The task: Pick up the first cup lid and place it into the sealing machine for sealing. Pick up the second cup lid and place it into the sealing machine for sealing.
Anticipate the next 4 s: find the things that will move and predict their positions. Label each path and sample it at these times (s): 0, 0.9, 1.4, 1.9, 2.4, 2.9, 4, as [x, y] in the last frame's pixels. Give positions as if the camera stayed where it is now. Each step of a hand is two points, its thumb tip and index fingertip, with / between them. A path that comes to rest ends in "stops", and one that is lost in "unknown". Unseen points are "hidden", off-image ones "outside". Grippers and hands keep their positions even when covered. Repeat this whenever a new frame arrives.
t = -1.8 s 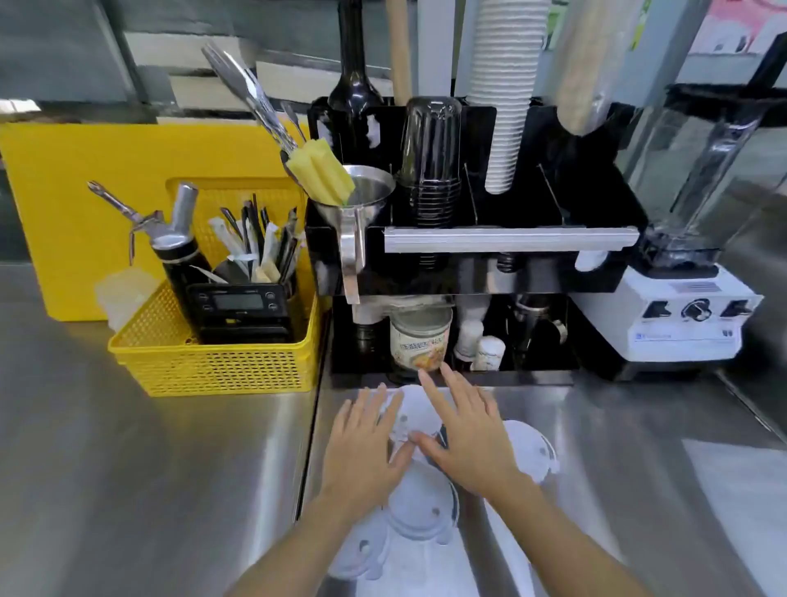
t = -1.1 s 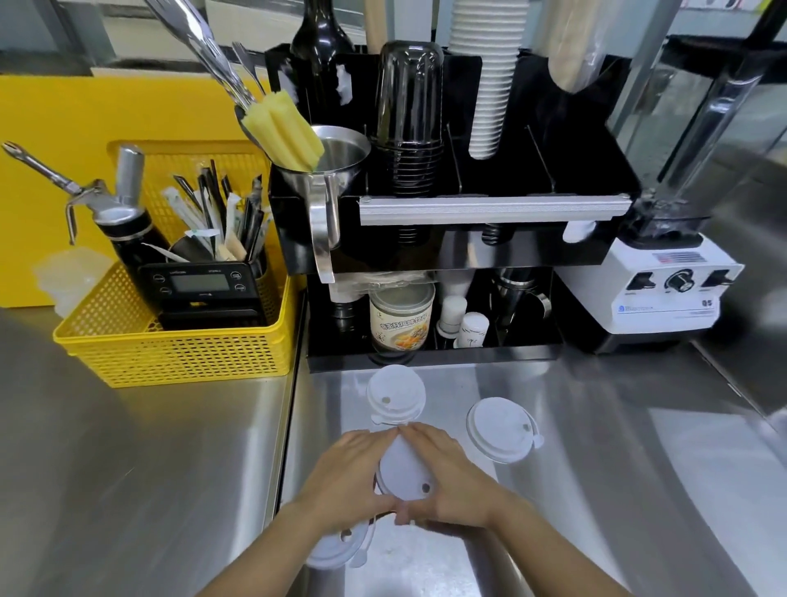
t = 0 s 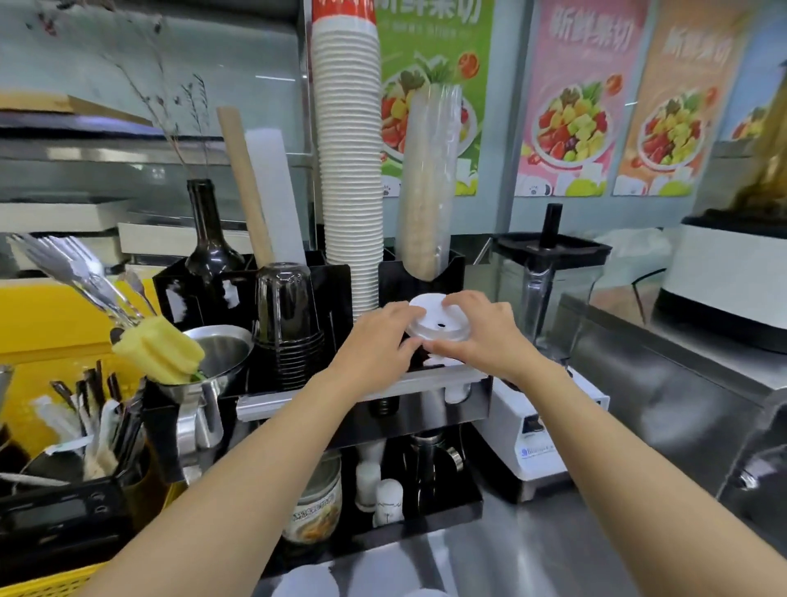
white plastic cup lid: [437, 318] [444, 361] [436, 355] [436, 355] [436, 355] hidden hidden
white plastic cup lid: [427, 593] [427, 593] [427, 593] outside [444, 494] [460, 329] [438, 367]
left hand: [420, 333]/[423, 306] [454, 365]/[442, 348] [435, 552]/[422, 495] outside/[407, 587] [442, 513]/[428, 461] [451, 333]/[442, 313] [405, 384]/[396, 347]
right hand: [423, 339]/[439, 302] [446, 333]/[444, 317] [439, 540]/[452, 469] outside/[430, 586] [442, 536]/[450, 469] [451, 351]/[456, 320] [436, 351]/[445, 326]

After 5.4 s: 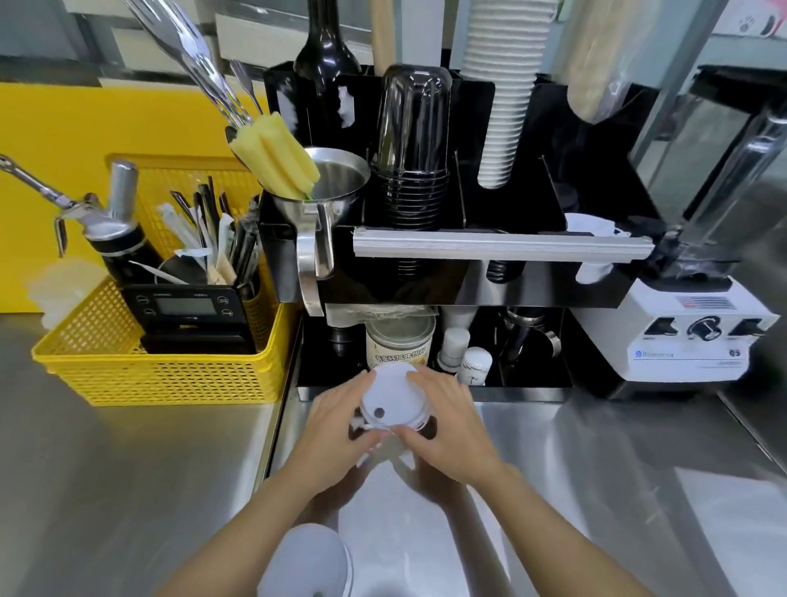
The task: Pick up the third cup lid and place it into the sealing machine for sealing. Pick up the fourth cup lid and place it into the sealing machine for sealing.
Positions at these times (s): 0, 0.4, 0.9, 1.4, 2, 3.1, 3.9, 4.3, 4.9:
white plastic cup lid: [393, 396] [516, 275] [632, 186] [589, 224] [594, 231] [594, 231] hidden hidden hidden
white plastic cup lid: [306, 565] [306, 565] hidden hidden hidden [314, 579] [623, 211] [613, 190] [593, 218]
left hand: [390, 428]/[373, 368] [509, 320]/[481, 237] [617, 198]/[606, 152] [588, 215]/[573, 219] [531, 250]/[527, 195] outside/[327, 534] [603, 252]/[589, 200] [593, 206]/[599, 180] [610, 235]/[586, 232]
right hand: [392, 423]/[405, 371] [511, 306]/[530, 250] [626, 187]/[640, 162] [583, 218]/[593, 232] [587, 234]/[610, 180] outside/[328, 514] [610, 251]/[642, 184] [600, 199]/[604, 171] [589, 216]/[575, 225]

